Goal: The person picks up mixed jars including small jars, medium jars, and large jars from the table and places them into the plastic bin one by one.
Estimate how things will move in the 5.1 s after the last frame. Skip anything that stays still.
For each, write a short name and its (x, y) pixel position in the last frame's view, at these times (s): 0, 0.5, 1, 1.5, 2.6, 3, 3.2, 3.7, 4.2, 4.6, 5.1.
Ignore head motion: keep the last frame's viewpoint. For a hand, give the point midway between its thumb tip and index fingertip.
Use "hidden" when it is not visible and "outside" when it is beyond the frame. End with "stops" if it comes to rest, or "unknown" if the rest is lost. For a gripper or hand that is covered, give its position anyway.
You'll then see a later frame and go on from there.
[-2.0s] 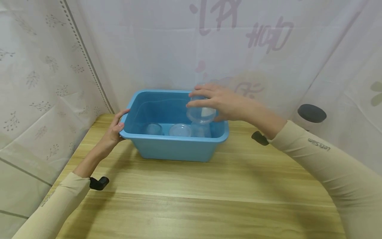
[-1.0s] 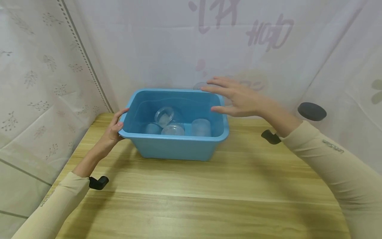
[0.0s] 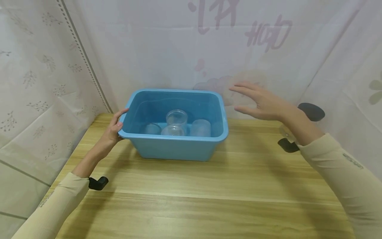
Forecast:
right hand: (240, 99) (257, 99) (271, 100) (278, 102) (298, 106) (322, 106) (326, 108) (327, 109) (324, 111) (321, 109) (319, 108)

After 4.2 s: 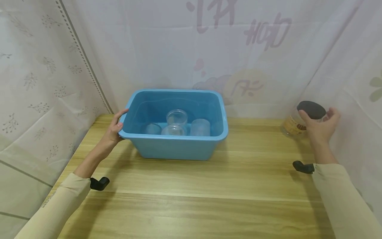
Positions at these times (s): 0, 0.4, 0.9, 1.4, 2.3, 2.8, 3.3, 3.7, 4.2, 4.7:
large clear jar with black lid: (303, 119) (302, 119) (303, 119) (302, 120) (295, 121) (290, 120) (284, 117) (280, 116) (273, 113) (271, 105)
right hand: (324, 109) (321, 107) (319, 106) (317, 109) (308, 110) (302, 109) (294, 107) (289, 107) (283, 104) (280, 96)

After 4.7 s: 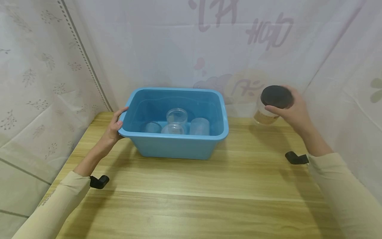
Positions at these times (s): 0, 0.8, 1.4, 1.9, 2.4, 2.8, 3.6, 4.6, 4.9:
large clear jar with black lid: (272, 106) (269, 98) (268, 92) (267, 89) (266, 85) (265, 81) (259, 74) (232, 74) (225, 79)
right hand: (280, 96) (277, 89) (276, 83) (276, 81) (275, 77) (275, 73) (267, 67) (236, 75) (228, 82)

